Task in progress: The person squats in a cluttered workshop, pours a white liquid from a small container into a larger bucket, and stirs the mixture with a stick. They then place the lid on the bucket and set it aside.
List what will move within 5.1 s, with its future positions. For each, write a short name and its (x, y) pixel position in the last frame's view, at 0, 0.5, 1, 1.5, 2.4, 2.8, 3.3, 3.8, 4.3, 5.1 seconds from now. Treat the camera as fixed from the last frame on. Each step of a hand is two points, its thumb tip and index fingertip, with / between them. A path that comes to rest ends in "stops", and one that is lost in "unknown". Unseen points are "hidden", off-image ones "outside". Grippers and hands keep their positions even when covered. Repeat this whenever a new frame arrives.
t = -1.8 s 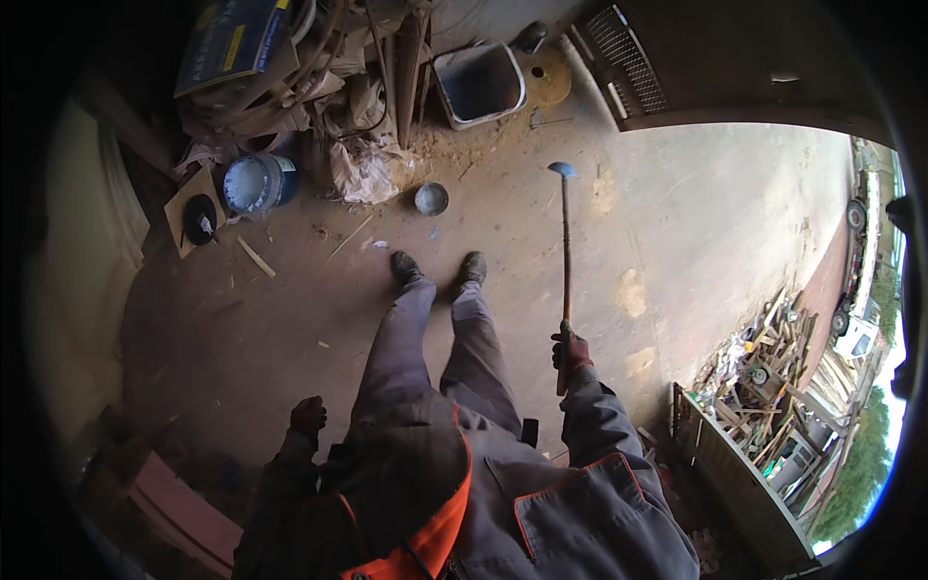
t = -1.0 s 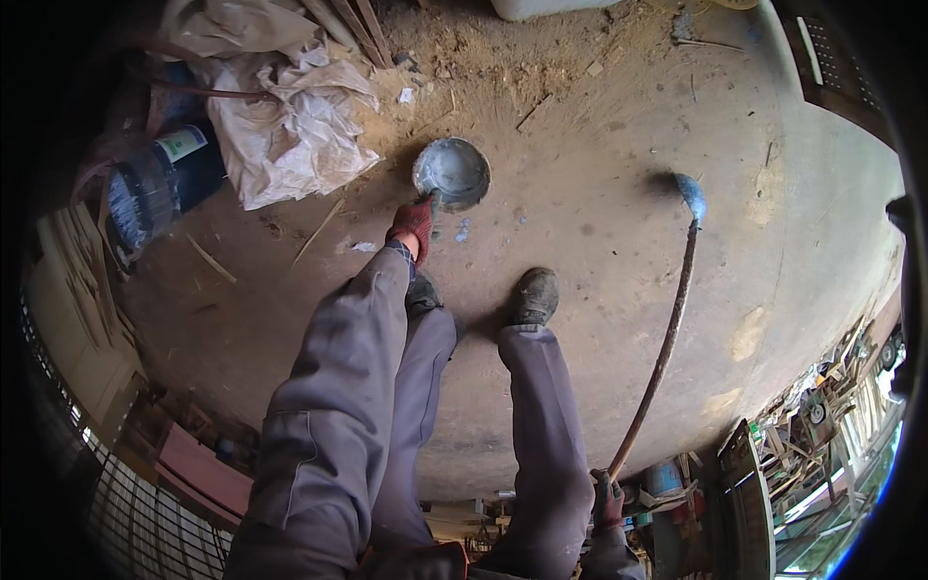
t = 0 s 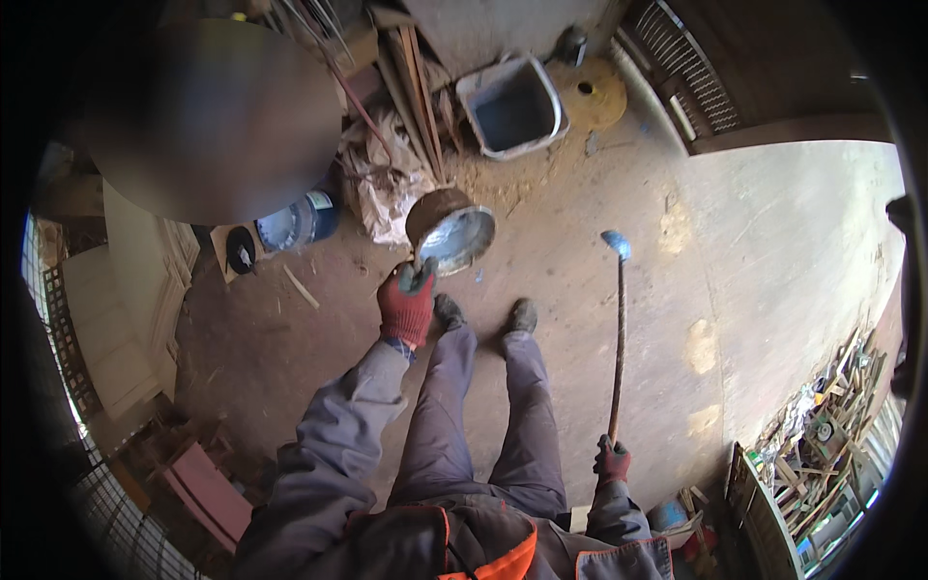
small round metal pot: (451, 231) (370, 87) hidden hidden hidden (340, 198) (282, 424) (261, 470) (245, 485) (193, 438)
ladle with long wooden handle: (621, 333) (639, 357) (668, 381) (672, 378) (686, 357) (655, 354) (619, 343) (383, 375) (186, 431) (157, 396)
left hand: (429, 270)/(420, 280) (345, 198)/(304, 171) unknown
right hand: (602, 435)/(602, 447) (607, 454)/(603, 465) (617, 460)/(611, 471) (620, 460)/(614, 470) (626, 458)/(620, 468) (629, 447)/(625, 460) (615, 460)/(620, 465) (463, 481)/(477, 481) (262, 487)/(250, 460) (213, 441)/(199, 409)

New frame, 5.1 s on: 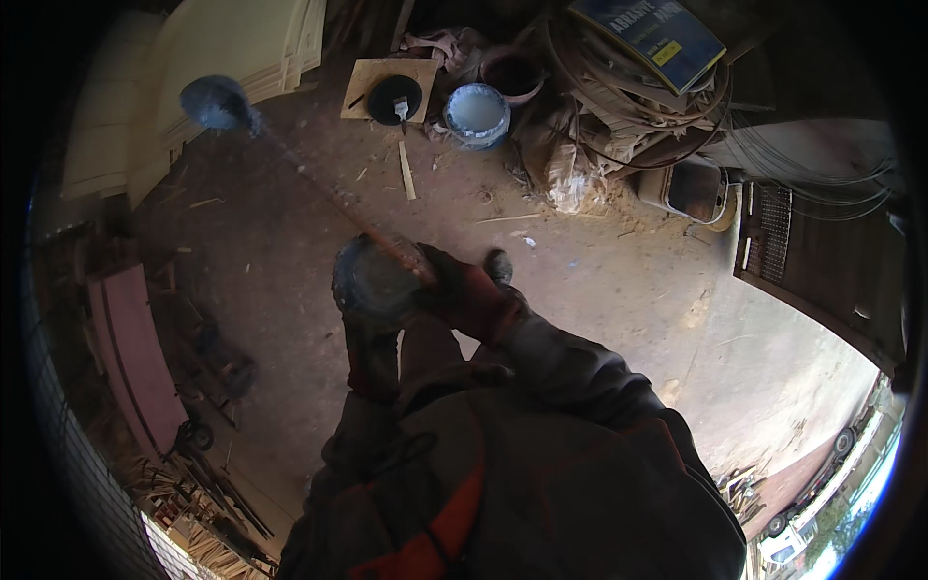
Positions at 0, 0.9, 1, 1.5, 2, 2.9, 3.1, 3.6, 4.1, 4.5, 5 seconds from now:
small round metal pot: (377, 278) (352, 197) (360, 194) (421, 171) (418, 118) (403, 121) (402, 121) (401, 119) (410, 117) (413, 113) (419, 90)
ladle with long wooden handle: (322, 186) (539, 201) (539, 199) (539, 154) (532, 135) (510, 127) (522, 129) (524, 140) (518, 147) (518, 151) (528, 145)
left hand: (383, 322)/(365, 293) (323, 210)/(327, 194) (331, 205)/(335, 191) (399, 180)/(403, 172) (397, 146)/(398, 132) (386, 147)/(385, 133) (383, 147)/(384, 133) (384, 141)/(385, 129) (392, 137)/(391, 127) (400, 129)/(388, 123) (419, 105)/(393, 98)
right hand: (421, 297)/(416, 245) (539, 305)/(552, 299) (542, 299)/(553, 292) (565, 223)/(571, 205) (565, 168)/(564, 151) (524, 136)/(529, 134) (530, 136)/(538, 140) (536, 145)/(544, 158) (539, 168)/(545, 179) (538, 181)/(544, 195) (546, 189)/(552, 200)

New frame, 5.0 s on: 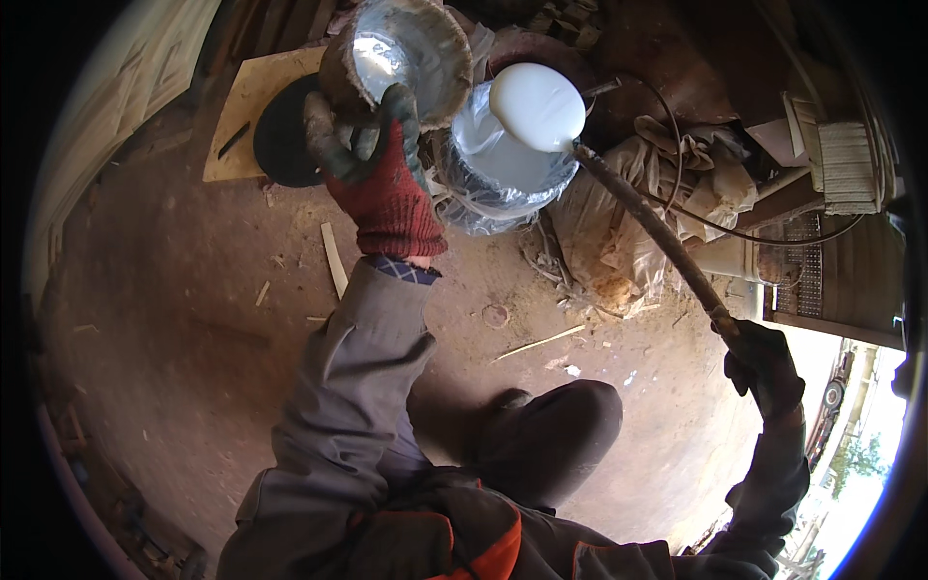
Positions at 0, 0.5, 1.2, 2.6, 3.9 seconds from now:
small round metal pot: (397, 61) (414, 69) (441, 58) (513, 74) (516, 110)
ladle with long wooden handle: (650, 220) (672, 221) (725, 225) (770, 202) (720, 190)
left hand: (399, 104)/(313, 96) (432, 103)/(350, 86) (466, 85)/(380, 63) (501, 98)/(451, 70) (473, 104)/(474, 95)
right hand: (727, 325)/(719, 339) (747, 335)/(734, 346) (784, 359)/(769, 363) (819, 364)/(800, 367) (789, 349)/(802, 310)

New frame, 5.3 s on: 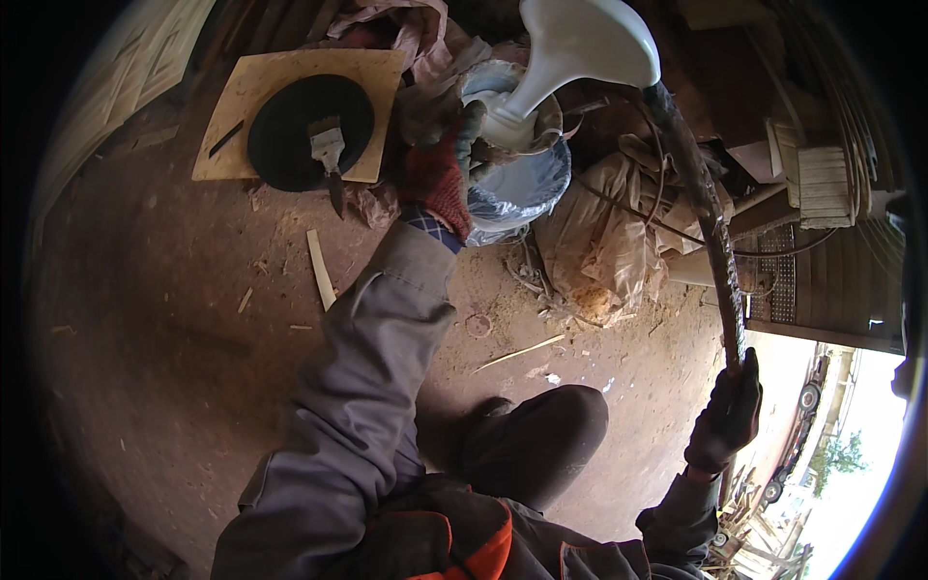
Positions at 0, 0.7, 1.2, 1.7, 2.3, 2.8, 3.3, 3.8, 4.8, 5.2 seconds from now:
ladle with long wooden handle: (702, 196) (681, 209) (661, 211) (647, 216) (641, 218) (641, 220) (631, 221) (622, 223) (646, 223) (653, 219)
right hand: (732, 377)/(753, 351) (708, 379)/(730, 354) (692, 375)/(712, 352) (685, 375)/(704, 354) (679, 376)/(697, 355) (669, 373)/(688, 354) (662, 371)/(679, 352) (663, 372)/(680, 352) (670, 377)/(689, 358) (674, 378)/(694, 359)

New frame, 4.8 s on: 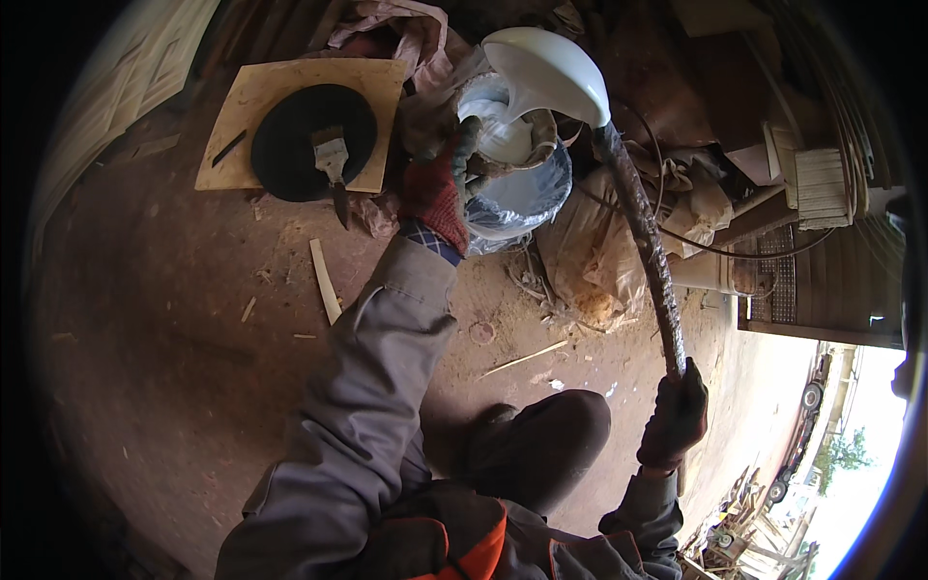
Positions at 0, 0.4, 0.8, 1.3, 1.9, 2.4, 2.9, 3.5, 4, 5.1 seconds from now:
ladle with long wooden handle: (647, 229) (654, 225) (690, 210) (706, 209) (644, 232) (644, 233) (673, 224) (639, 232) (640, 234) (667, 223)
right hand: (672, 380)/(691, 361) (677, 381)/(696, 362) (690, 382)/(710, 364) (697, 384)/(718, 368) (667, 382)/(685, 363) (669, 382)/(689, 363) (679, 387)/(700, 369) (665, 387)/(685, 368) (663, 387)/(682, 369) (675, 388)/(696, 369)

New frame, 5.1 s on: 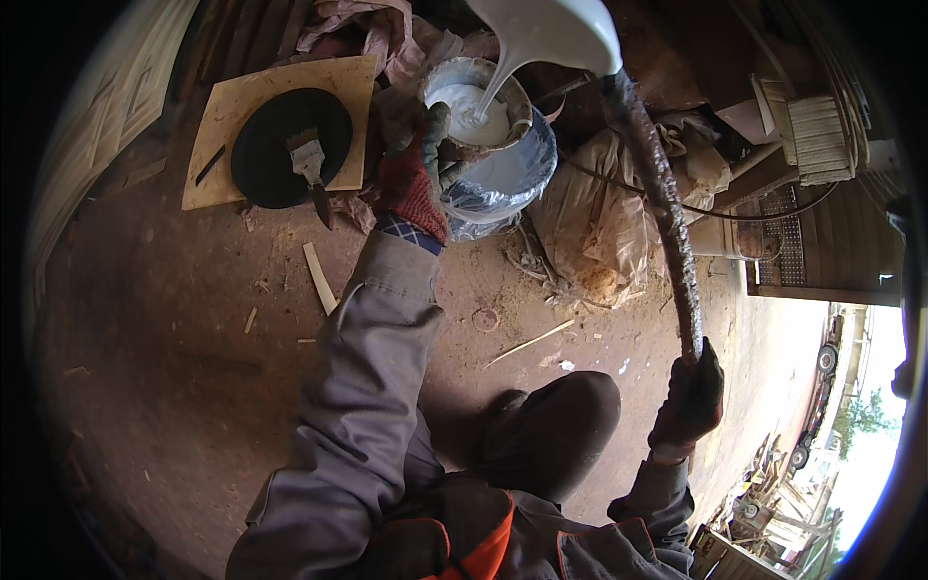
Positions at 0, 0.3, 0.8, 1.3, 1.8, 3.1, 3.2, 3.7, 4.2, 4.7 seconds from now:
small round metal pot: (476, 107) (479, 108) (478, 108) (478, 108) (467, 111) (440, 124) stops
ladle with long wooden handle: (661, 188) (713, 173) (714, 172) (706, 173) (645, 187) (608, 205) stops
left hand: (436, 111)/(438, 118) (437, 120)/(431, 119) (443, 110)/(438, 118) (436, 116)/(435, 117) (425, 115)/(426, 121) (395, 126)/(402, 142) (394, 125)/(401, 138) (401, 124)/(401, 125) stops
right hand: (685, 362)/(705, 340) (708, 362)/(733, 341) (713, 363)/(739, 339) (710, 363)/(736, 340) (690, 360)/(711, 339) (660, 361)/(680, 338) stops

